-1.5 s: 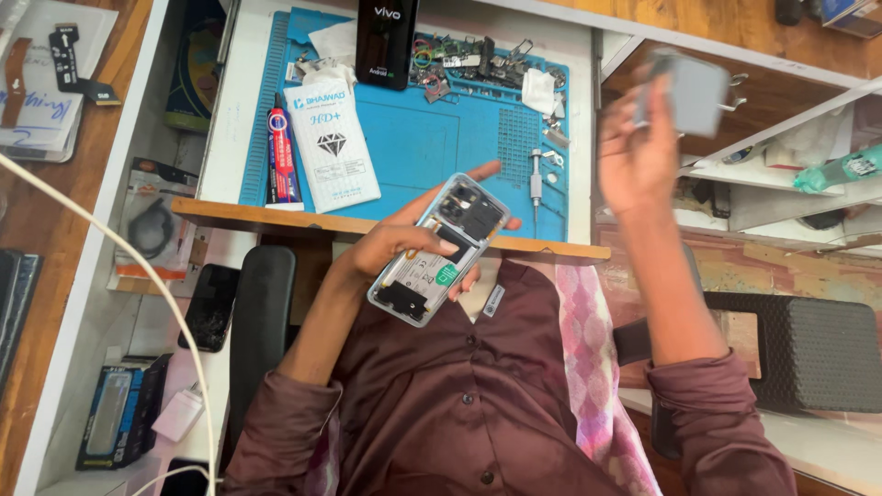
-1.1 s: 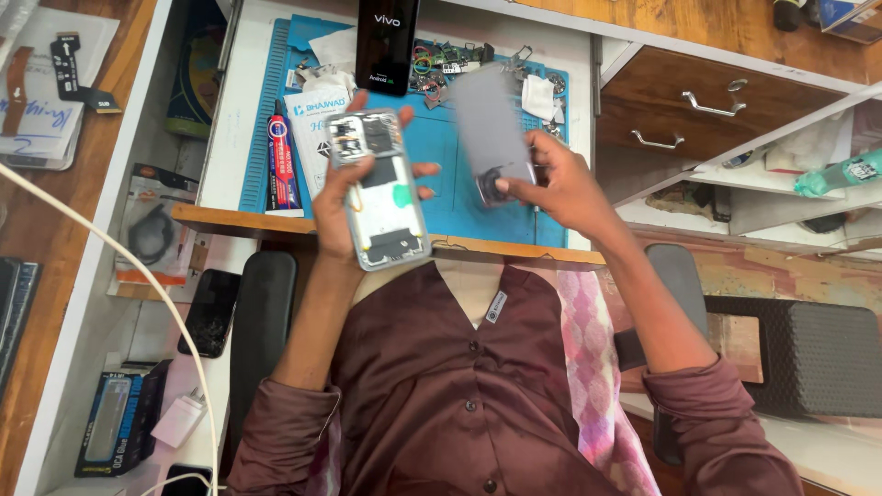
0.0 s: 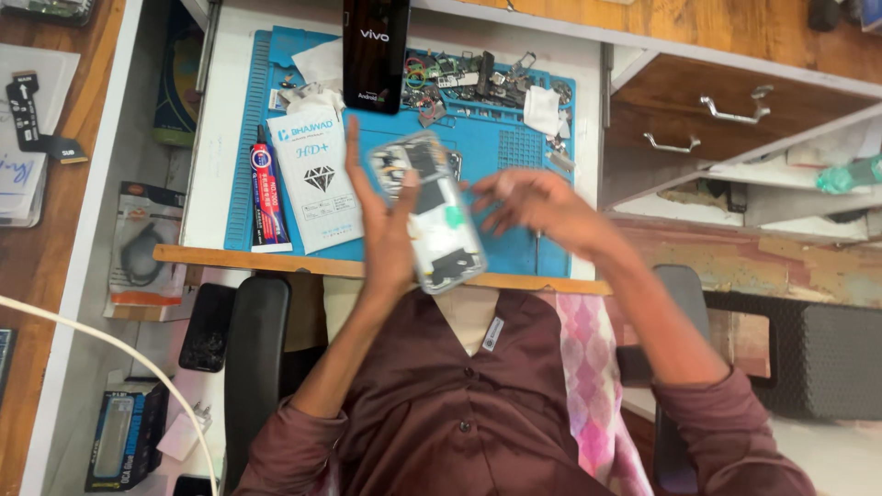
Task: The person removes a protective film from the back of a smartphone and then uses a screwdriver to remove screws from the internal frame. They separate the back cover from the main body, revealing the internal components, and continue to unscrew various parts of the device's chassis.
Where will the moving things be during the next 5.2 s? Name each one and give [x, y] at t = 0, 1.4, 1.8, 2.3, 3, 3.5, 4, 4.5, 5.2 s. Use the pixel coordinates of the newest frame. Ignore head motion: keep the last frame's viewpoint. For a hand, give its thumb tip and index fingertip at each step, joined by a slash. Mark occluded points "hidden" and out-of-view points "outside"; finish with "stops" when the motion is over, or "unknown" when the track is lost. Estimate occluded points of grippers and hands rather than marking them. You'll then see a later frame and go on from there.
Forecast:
opened smartphone body: [427, 214] [494, 200] stops
silver precision screwdriver: [536, 231] [548, 208] [570, 160] [551, 143] [547, 148] [544, 149] stops
left hand: [410, 171]/[346, 118] [450, 192]/[428, 142] [481, 214]/[480, 189] [489, 262]/[497, 227] [489, 261]/[495, 226] [492, 266]/[492, 220] [488, 265]/[485, 216] [485, 234]/[486, 216] [485, 233]/[485, 217]
right hand: [503, 186]/[482, 190] [532, 197]/[558, 189] [564, 156]/[559, 149] [546, 146]/[576, 93] [543, 156]/[556, 105] [554, 158]/[532, 122] [559, 163]/[529, 129] [567, 164]/[536, 118] [554, 161]/[533, 117]

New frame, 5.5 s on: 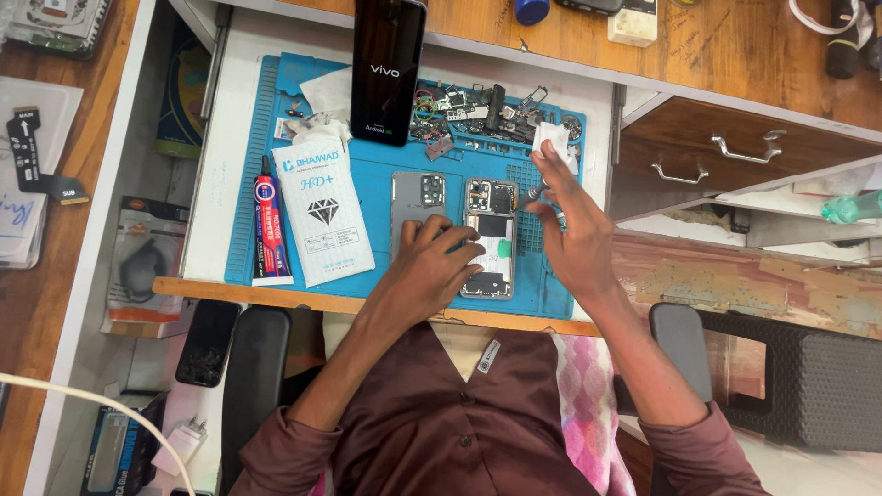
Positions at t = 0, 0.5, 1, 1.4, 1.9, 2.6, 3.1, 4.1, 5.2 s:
silver precision screwdriver: [539, 193] [548, 186] [559, 174] [552, 173] [534, 181] [534, 179] [540, 182] [538, 181] [549, 168]
left hand: [479, 271]/[479, 255] [478, 266]/[478, 235] [439, 237]/[427, 233] [424, 236]/[403, 237] [418, 211]/[409, 212] [449, 262]/[460, 252] [458, 267]/[466, 254] [457, 263]/[463, 249] [420, 236]/[403, 230]
right hand: [545, 204]/[533, 157] [535, 192]/[568, 140] [550, 177]/[591, 129] [541, 178]/[571, 130] [557, 202]/[532, 158] [570, 184]/[544, 140] [562, 193]/[544, 144] [562, 195]/[550, 139] [540, 175]/[578, 127]

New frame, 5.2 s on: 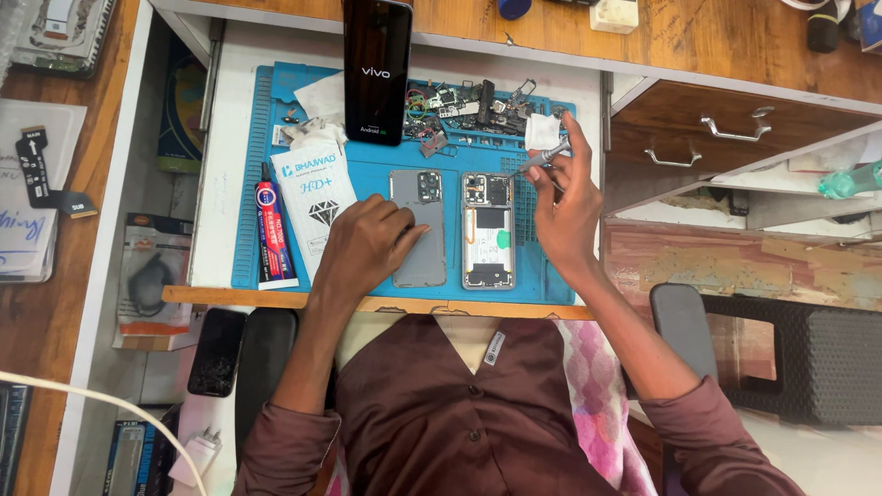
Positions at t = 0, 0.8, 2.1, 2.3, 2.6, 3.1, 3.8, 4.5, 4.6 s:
silver precision screwdriver: [546, 157] [507, 134] [540, 151] [539, 155] [537, 159] [533, 158] [520, 160] [526, 162] [528, 161]
left hand: [423, 231]/[406, 227] [474, 283]/[480, 258] stops
right hand: [537, 165]/[572, 115] [539, 189]/[512, 158] [533, 155]/[574, 103] [530, 159]/[563, 104] [529, 162]/[558, 106] [516, 163]/[536, 119] [534, 167]/[510, 136] [540, 164]/[519, 131] [525, 166]/[519, 133]

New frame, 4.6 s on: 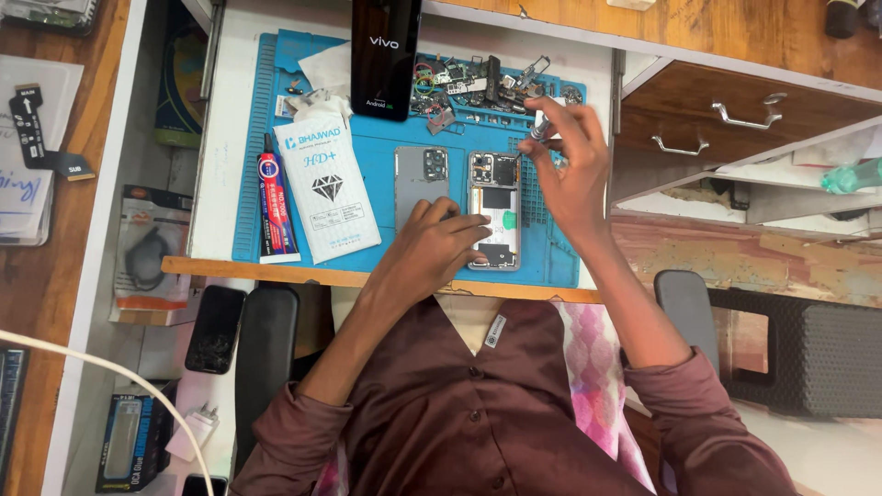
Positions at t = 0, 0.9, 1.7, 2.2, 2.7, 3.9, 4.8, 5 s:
silver precision screwdriver: [539, 135] [538, 140] [544, 133] [525, 140] [528, 148] [508, 164] [516, 161] [520, 159]
left hand: [483, 263]/[488, 234] [483, 264]/[485, 235] [480, 264]/[483, 236] [470, 225]/[464, 197] [436, 202]/[421, 202] [491, 264]/[487, 254] [492, 263]/[487, 257] [489, 255]/[487, 247]
right hand: [536, 142]/[531, 105] [567, 142]/[538, 99] [547, 135]/[549, 89] [528, 145]/[553, 85] [528, 151]/[546, 92] [491, 175]/[504, 134] [550, 169]/[518, 119] [543, 174]/[517, 120]

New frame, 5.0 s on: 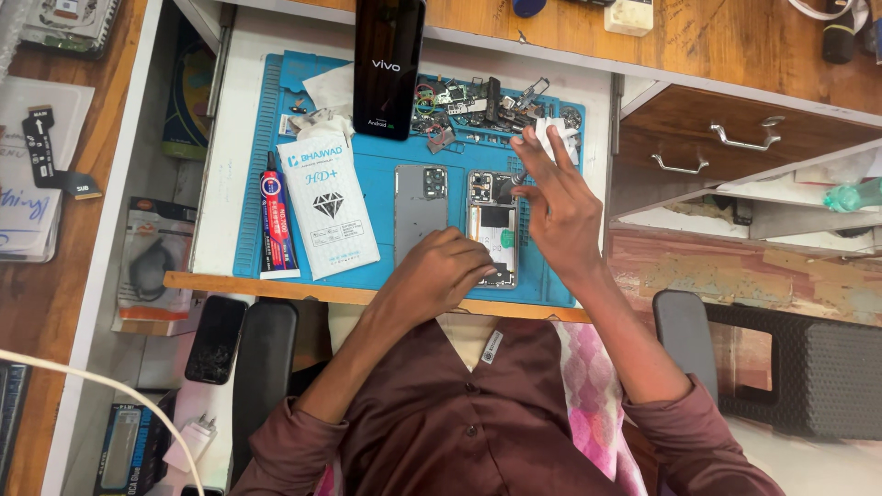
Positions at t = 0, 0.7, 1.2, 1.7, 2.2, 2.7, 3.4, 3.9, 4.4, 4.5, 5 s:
silver precision screwdriver: [522, 180] [522, 183] [500, 198] [525, 179] [530, 175] [524, 176] [517, 178] [517, 180] [531, 173] [534, 172] [539, 184]
left hand: [490, 273]/[488, 265] [482, 262]/[480, 257] [469, 235]/[462, 219] [470, 245]/[466, 235] [471, 243]/[468, 231] [469, 248]/[469, 234] [469, 250]/[469, 238] [475, 248]/[470, 238] [470, 242]/[466, 219] [471, 243]/[466, 225] [495, 209]/[490, 203]
right hand: [545, 195]/[519, 143] [546, 191]/[517, 141] [508, 193]/[522, 140] [531, 177]/[544, 126] [530, 177]/[542, 127] [520, 185]/[525, 142] [518, 192]/[518, 156] [540, 188]/[507, 149] [525, 177]/[551, 124] [526, 177]/[549, 126] [521, 186]/[539, 138]

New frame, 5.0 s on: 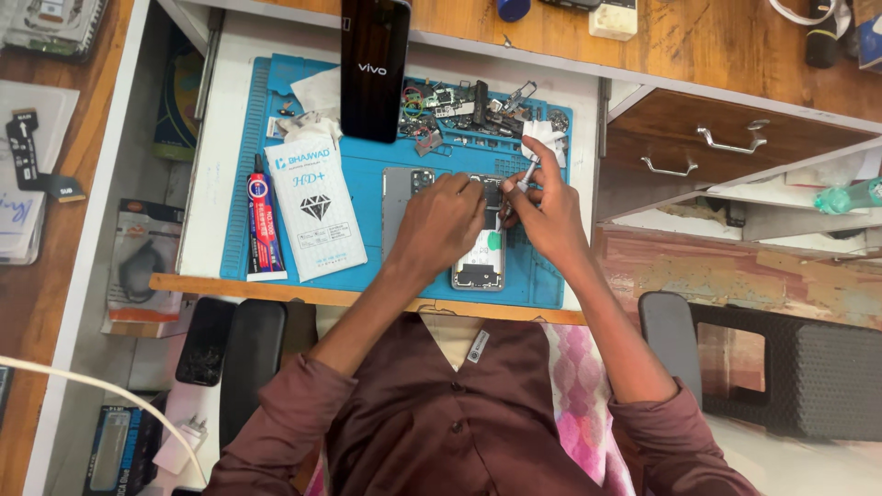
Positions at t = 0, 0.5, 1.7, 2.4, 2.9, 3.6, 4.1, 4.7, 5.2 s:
silver precision screwdriver: [524, 183] [521, 184] [524, 183] [524, 182] [525, 184] [520, 171] [494, 171] [471, 183] [468, 188]
left hand: [480, 208]/[474, 202] [477, 202]/[473, 197] [480, 203]/[476, 195] [468, 199]/[471, 198] [434, 214]/[433, 205] [407, 245]/[410, 219] [438, 243]/[441, 223] [461, 222]/[456, 203] [457, 220]/[457, 199]
right hand: [506, 185]/[523, 137] [508, 187]/[526, 137] [508, 186]/[526, 139] [507, 182]/[525, 139] [512, 182]/[528, 142] [516, 170]/[542, 129] [491, 181]/[513, 128] [461, 192]/[468, 155] [492, 193]/[463, 168]

